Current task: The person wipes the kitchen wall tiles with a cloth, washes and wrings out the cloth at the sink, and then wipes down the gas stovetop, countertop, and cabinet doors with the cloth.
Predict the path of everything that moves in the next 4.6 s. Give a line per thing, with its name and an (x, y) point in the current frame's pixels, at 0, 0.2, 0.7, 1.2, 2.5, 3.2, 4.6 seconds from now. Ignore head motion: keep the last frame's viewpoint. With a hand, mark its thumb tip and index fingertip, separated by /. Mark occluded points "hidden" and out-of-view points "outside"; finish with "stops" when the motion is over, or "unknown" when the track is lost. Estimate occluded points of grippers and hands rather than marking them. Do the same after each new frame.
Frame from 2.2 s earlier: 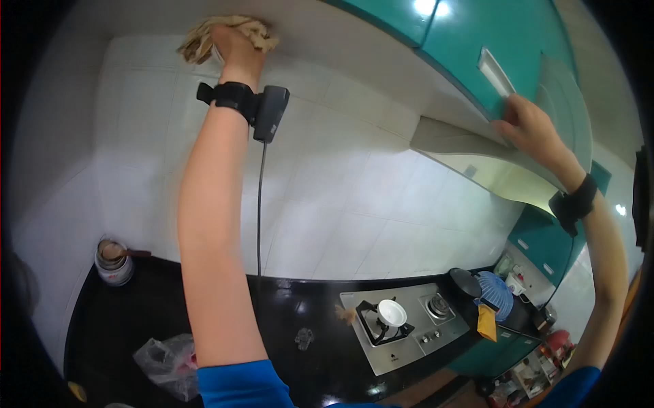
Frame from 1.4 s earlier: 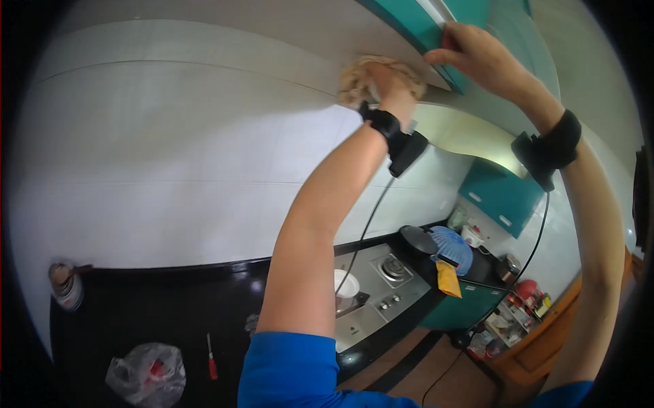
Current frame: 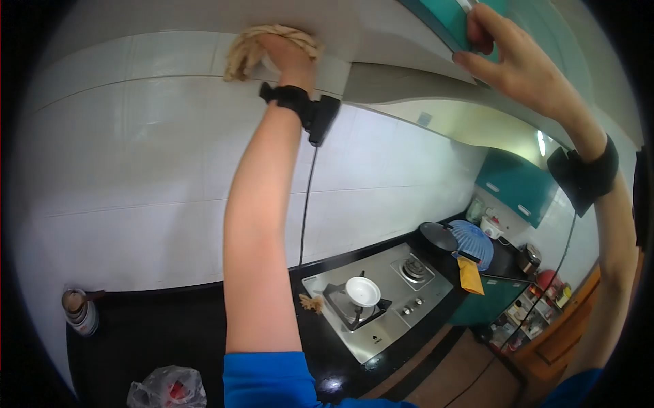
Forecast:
beige cleaning cloth: (268, 47) (341, 67) (411, 95) (422, 103) (364, 122) (306, 78) (347, 97)
left hand: (262, 27)/(278, 17) (333, 47)/(349, 42) (407, 71)/(423, 72) (438, 119)/(432, 97) (369, 102)/(373, 104) (318, 97)/(312, 96) (357, 89)/(350, 73)
right hand: (463, 49)/(481, 36) (475, 64)/(492, 53) (467, 54)/(481, 49) (471, 131)/(471, 115) (493, 242)/(493, 230) (362, 154)/(364, 131) (356, 225)/(351, 212)

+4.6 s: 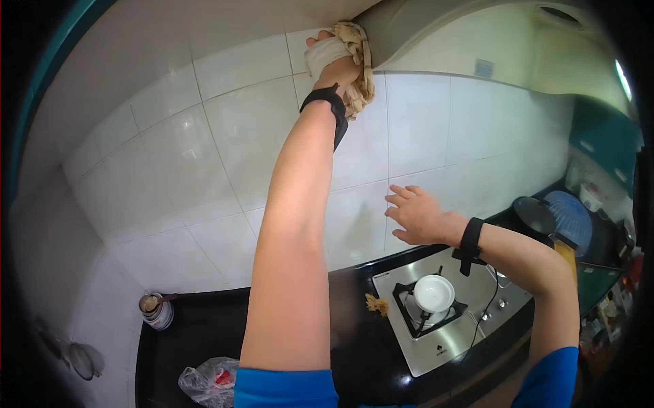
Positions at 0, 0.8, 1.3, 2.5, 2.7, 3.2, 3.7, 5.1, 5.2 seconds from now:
beige cleaning cloth: (353, 66) (323, 88) (166, 171) (200, 231) (204, 219) (265, 293) (291, 264) (320, 302) (313, 308)
left hand: (359, 53)/(344, 38) (318, 49)/(313, 33) (158, 130)/(146, 124) (208, 196)/(211, 173) (213, 197)/(211, 176) (275, 290)/(275, 285) (287, 229)/(283, 231) (299, 274)/(308, 277) (286, 281)/(293, 280)
right hand: (398, 227)/(392, 209) (410, 253)/(406, 236) (371, 275)/(366, 258) (333, 316)/(326, 302) (319, 317)/(313, 303) (310, 333)/(304, 322) (349, 353)/(348, 341) (510, 403)/(508, 391) outside/(526, 403)

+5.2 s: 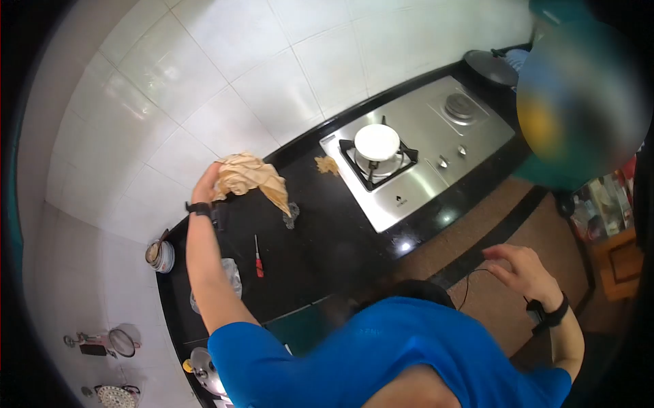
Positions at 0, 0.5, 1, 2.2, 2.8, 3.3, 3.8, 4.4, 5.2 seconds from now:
beige cleaning cloth: (251, 178) (190, 150) (311, 45) (325, 99) outside (454, 44) (402, 71) (254, 136) outside
left hand: (219, 162)/(227, 160) (162, 85)/(180, 102) (281, 10)/(293, 17) (320, 97)/(323, 92) outside (449, 41)/(454, 36) (396, 67)/(403, 60) (254, 100)/(252, 94) outside
right hand: (495, 280)/(492, 263) (559, 322)/(557, 289) (419, 22)/(412, 31) (424, 65)/(420, 72) (501, 64)/(495, 69) (499, 82)/(494, 85) (471, 78)/(466, 82) (358, 112)/(352, 118) outside

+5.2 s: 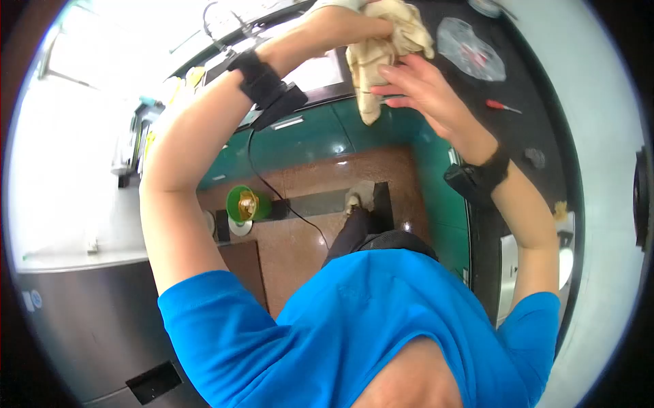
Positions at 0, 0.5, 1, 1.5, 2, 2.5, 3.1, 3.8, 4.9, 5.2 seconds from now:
beige cleaning cloth: (383, 49) (236, 72) (248, 77) (250, 83) (252, 89) (243, 76) (246, 77) (247, 78) (242, 82) (243, 84)
left hand: (389, 24)/(393, 7) (226, 60)/(233, 62) (238, 71)/(244, 73) (240, 75)/(243, 82) (242, 95)/(243, 98) (230, 68)/(235, 70) (233, 64)/(236, 63) (236, 62)/(239, 60) (222, 77)/(226, 76) (218, 75)/(221, 72)
right hand: (383, 66)/(378, 59) (236, 61)/(241, 62) (242, 67)/(249, 69) (253, 74)/(258, 76) (256, 53)/(263, 47) (255, 21)/(259, 22) (259, 19)/(262, 20) (260, 19)/(262, 20) (240, 62)/(242, 58) (260, 61)/(259, 59)

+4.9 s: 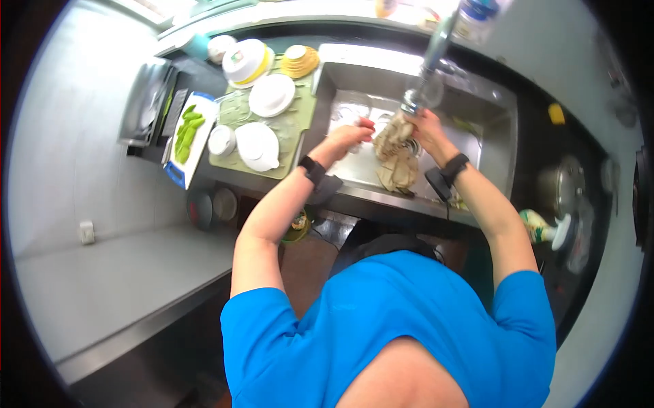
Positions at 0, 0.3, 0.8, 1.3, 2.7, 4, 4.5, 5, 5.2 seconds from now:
beige cleaning cloth: (396, 151) (393, 151) (390, 159) (391, 133) (393, 149) (396, 146) (394, 141) (400, 138) (393, 137)
left hand: (372, 128)/(375, 125) (377, 134)/(378, 124) (385, 121)/(387, 131) (380, 98)/(380, 95) (393, 132)/(399, 128) (387, 124)/(390, 123) (397, 112)/(398, 110) (382, 112)/(381, 111) (379, 118)/(379, 113)
right hand: (404, 112)/(409, 109) (416, 112)/(415, 108) (405, 120)/(400, 116) (387, 151)/(387, 146) (404, 121)/(394, 129) (407, 143)/(400, 136) (392, 143)/(381, 145) (420, 118)/(418, 118) (431, 110)/(425, 111)

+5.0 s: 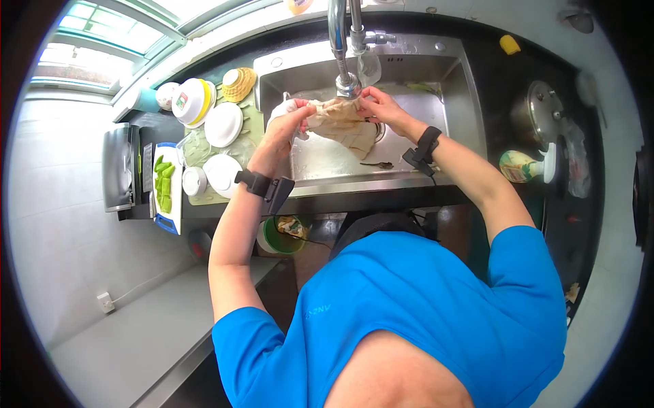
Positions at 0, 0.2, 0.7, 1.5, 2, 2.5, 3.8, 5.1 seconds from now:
left hand: (313, 108)/(314, 107) (315, 114)/(314, 109) (327, 109)/(328, 105) (342, 121)/(340, 113) (336, 110)/(336, 107) (338, 116)/(336, 111) (318, 92)/(324, 92) (341, 118)/(331, 99)
right hand: (359, 98)/(359, 99) (368, 86)/(363, 89) (364, 95)/(358, 98) (357, 95)/(342, 98) (348, 98)/(340, 104) (343, 103)/(335, 99) (355, 96)/(348, 100) (348, 101)/(338, 105)

